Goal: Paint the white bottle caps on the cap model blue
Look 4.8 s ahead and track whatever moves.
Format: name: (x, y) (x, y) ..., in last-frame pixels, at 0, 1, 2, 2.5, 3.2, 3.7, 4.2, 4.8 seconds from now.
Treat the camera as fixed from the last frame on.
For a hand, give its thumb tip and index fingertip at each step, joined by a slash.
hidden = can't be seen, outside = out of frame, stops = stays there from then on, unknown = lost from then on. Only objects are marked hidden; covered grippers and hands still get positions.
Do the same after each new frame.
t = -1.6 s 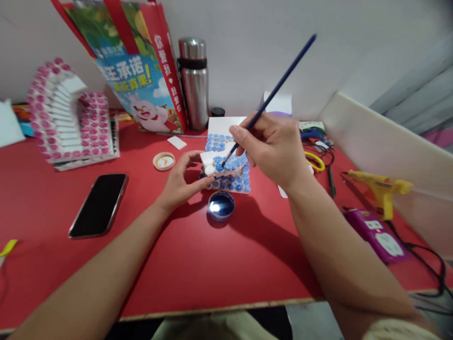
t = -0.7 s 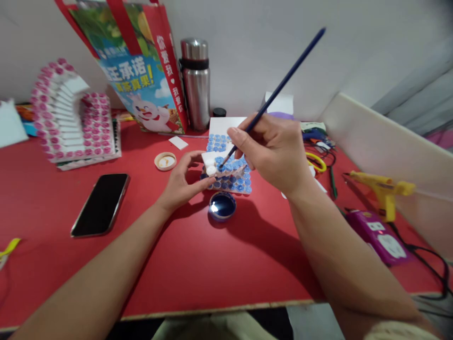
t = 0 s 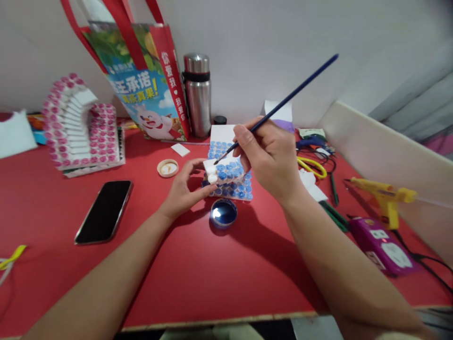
long blue paintbrush: (276, 110) (238, 110) (248, 103) (242, 108) (237, 111) (245, 108) (243, 109) (254, 102)
right hand: (230, 116)/(237, 141) (207, 132)/(220, 148) (208, 128)/(224, 145) (208, 132)/(219, 148) (206, 131)/(219, 148) (212, 129)/(223, 146) (209, 130)/(222, 147) (213, 131)/(225, 146)

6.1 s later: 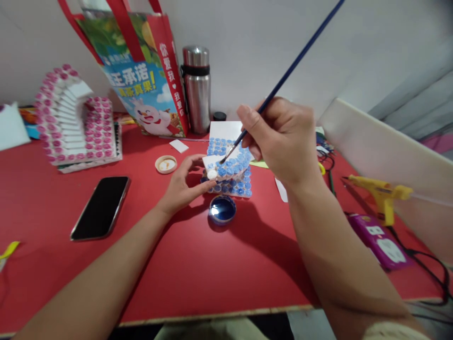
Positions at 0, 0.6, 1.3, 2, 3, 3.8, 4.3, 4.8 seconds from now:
long blue paintbrush: (282, 81) (269, 101) (279, 95) (282, 97) (351, 68) (296, 124) (272, 148) (259, 154)
left hand: (215, 181)/(206, 160) (216, 182)/(207, 158) (179, 161)/(181, 152) (212, 166)/(202, 168) (166, 149)/(159, 163) (188, 157)/(187, 164) (194, 163)/(190, 166) (187, 160)/(185, 154)
right hand: (227, 99)/(248, 137) (235, 80)/(248, 129) (229, 86)/(234, 133) (233, 90)/(234, 133) (293, 57)/(287, 97) unknown

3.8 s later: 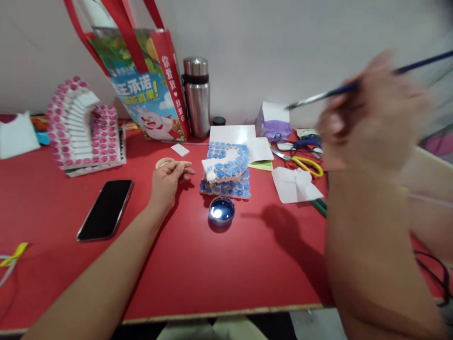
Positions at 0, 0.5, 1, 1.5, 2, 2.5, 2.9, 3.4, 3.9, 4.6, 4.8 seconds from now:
long blue paintbrush: (285, 129) (265, 151) (254, 156) (237, 166) (242, 163) (255, 156) (267, 113) (251, 111) (244, 112) (242, 112) (239, 116)
left hand: (188, 161)/(187, 167) (194, 166)/(191, 169) (188, 163)/(185, 158) (185, 169)/(181, 155) (183, 174)/(190, 173) (184, 173)/(175, 180) (196, 173)/(179, 174) (197, 180)/(196, 164) (197, 179)/(199, 164) (194, 166)/(192, 171) (195, 166)/(192, 170)

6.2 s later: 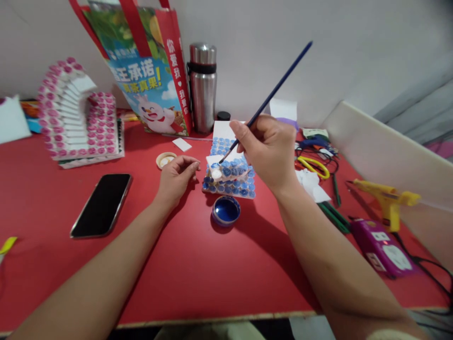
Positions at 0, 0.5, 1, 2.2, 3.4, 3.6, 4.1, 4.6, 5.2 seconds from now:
long blue paintbrush: (265, 103) (264, 103) (263, 103) (260, 105) (260, 104) (261, 104) (347, 84) (287, 131) (304, 136)
left hand: (202, 164)/(197, 165) (202, 163)/(197, 167) (203, 164)/(198, 168) (204, 165)/(199, 167) (203, 164)/(199, 169) (202, 161)/(199, 167) (201, 160)/(196, 169) (197, 173)/(198, 161) (198, 171)/(200, 176)
right hand: (226, 115)/(242, 147) (224, 120)/(242, 148) (220, 123)/(235, 150) (223, 122)/(235, 146) (222, 123)/(239, 148) (222, 124)/(239, 149) (276, 86)/(273, 133) (237, 137)/(243, 156) (248, 139)/(250, 153)

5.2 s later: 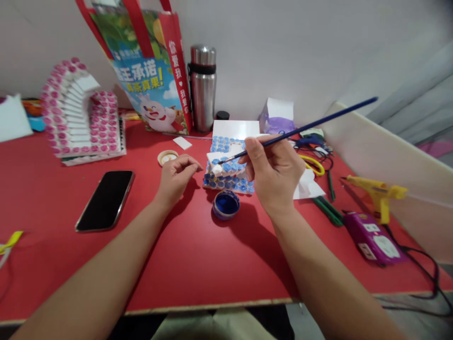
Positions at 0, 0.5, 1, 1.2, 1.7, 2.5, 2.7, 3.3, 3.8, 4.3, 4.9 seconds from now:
long blue paintbrush: (297, 130) (294, 132) (287, 139) (282, 141) (291, 132) (289, 133) (295, 133) (285, 134) (289, 136) (275, 154) (250, 172)
left hand: (199, 167)/(201, 171) (207, 172)/(194, 159) (220, 181)/(202, 158) stops
right hand: (247, 134)/(249, 147) (240, 140)/(243, 153) (226, 152)/(232, 162) (225, 153)/(230, 163) (235, 145)/(241, 156) (233, 148)/(237, 158) (234, 147)/(237, 155) (231, 148)/(235, 157) (230, 150)/(233, 159) (233, 167)/(237, 180) (224, 184)/(229, 192)

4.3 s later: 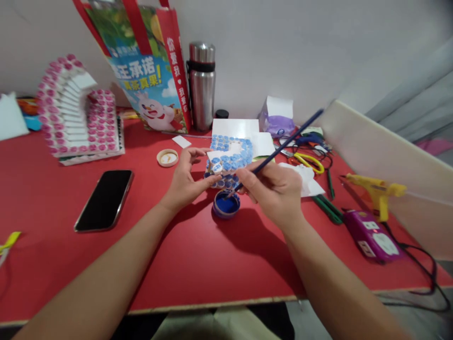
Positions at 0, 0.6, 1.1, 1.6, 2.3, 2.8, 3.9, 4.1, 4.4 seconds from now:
long blue paintbrush: (276, 152) (250, 170) (267, 162) (330, 100) (293, 128) (294, 129) (292, 133) (293, 132) (288, 133)
right hand: (233, 165)/(237, 179) (224, 182)/(229, 191) (233, 175)/(237, 185) (265, 109)/(264, 142) (248, 130)/(249, 148) (249, 130)/(250, 149) (234, 144)/(236, 154) (233, 145)/(235, 156) (232, 147)/(234, 157)

